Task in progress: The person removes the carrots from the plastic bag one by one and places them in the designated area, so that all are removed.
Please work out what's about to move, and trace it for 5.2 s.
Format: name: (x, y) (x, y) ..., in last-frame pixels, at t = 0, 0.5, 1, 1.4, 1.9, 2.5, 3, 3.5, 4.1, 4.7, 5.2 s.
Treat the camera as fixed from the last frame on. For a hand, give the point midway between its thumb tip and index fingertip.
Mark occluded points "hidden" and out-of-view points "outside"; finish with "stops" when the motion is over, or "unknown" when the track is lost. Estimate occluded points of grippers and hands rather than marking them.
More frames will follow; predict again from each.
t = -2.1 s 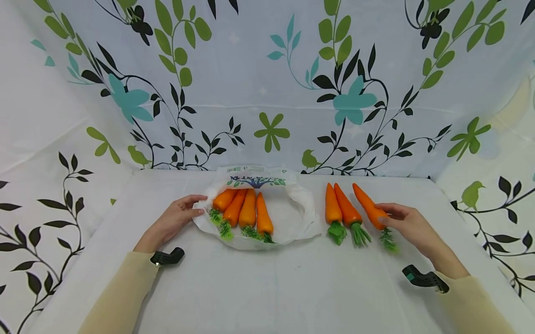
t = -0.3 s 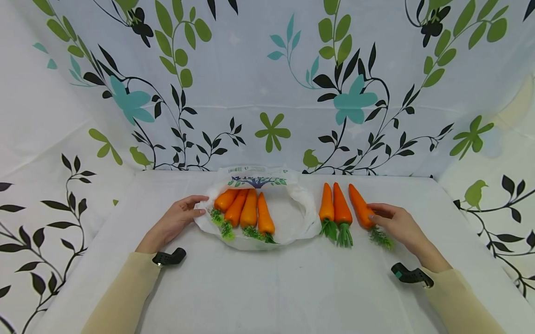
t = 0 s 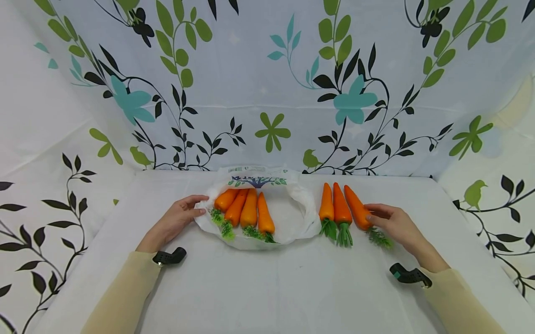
right hand: (360, 211) (356, 207) (334, 207) (314, 205) (293, 206) (276, 211) (266, 213) (259, 216) (259, 216) (260, 216) (264, 216)

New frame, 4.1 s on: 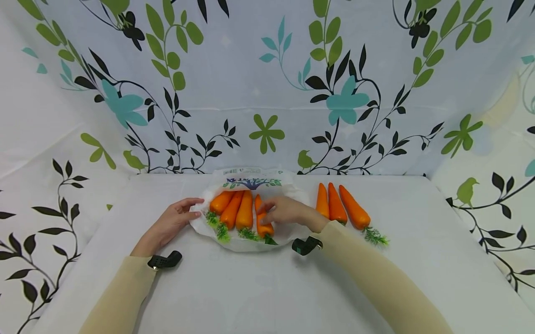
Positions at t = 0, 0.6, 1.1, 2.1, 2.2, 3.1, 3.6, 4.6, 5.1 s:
orange carrot with broad leaves: (262, 218) (265, 219) (266, 218) (274, 211) (276, 210) (324, 207) (354, 206) (381, 208) (375, 210)
right hand: (255, 218) (256, 218) (259, 218) (266, 211) (269, 209) (319, 206) (348, 203) (374, 206) (370, 207)

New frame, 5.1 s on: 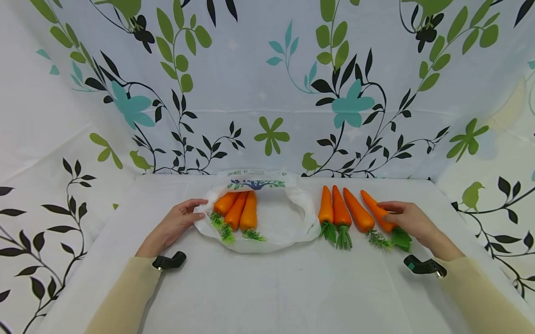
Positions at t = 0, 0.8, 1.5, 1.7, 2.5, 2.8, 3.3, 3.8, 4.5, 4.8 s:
right hand: (374, 211) (365, 208) (372, 206) (374, 204) (372, 199) (359, 198) (326, 200) (290, 203) (257, 210) (252, 208)

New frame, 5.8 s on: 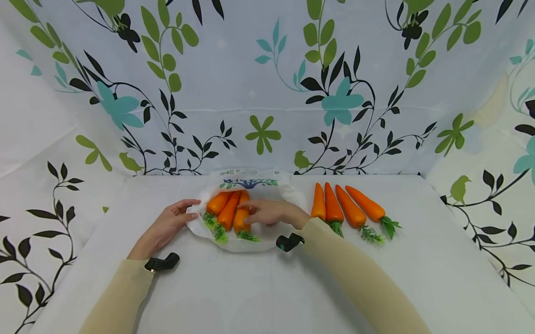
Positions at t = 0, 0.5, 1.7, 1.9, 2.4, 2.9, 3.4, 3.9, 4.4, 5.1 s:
light orange carrot with feathery leaves: (242, 214) (247, 216) (259, 213) (261, 211) (273, 210) (277, 206) (274, 208) (290, 211) (320, 216) (362, 236)
right hand: (236, 214) (239, 218) (250, 215) (254, 214) (265, 211) (270, 210) (268, 212) (284, 214) (315, 221) (355, 239)

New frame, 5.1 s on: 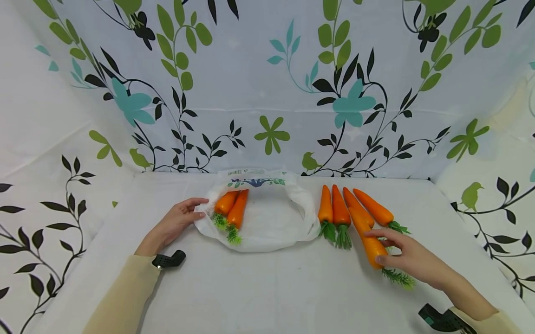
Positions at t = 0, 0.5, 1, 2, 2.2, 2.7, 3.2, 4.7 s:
light orange carrot with feathery leaves: (370, 242) (375, 259) (366, 259) (363, 253) (362, 255) (365, 252) stops
right hand: (363, 244) (366, 259) (359, 260) (357, 256) (360, 254) (361, 244) (329, 231) (256, 212)

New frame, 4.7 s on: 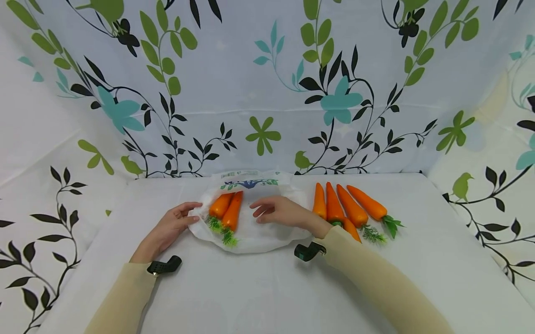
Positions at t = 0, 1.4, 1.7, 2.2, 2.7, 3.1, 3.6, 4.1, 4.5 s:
deep orange carrot with light green leaves: (232, 212) (235, 213) (236, 214) (239, 215) (246, 213) (248, 213) (252, 212) (258, 212) (262, 213)
right hand: (250, 214) (228, 218) (227, 216) (229, 218) (238, 219) (241, 219) (247, 217) (254, 217) (260, 217)

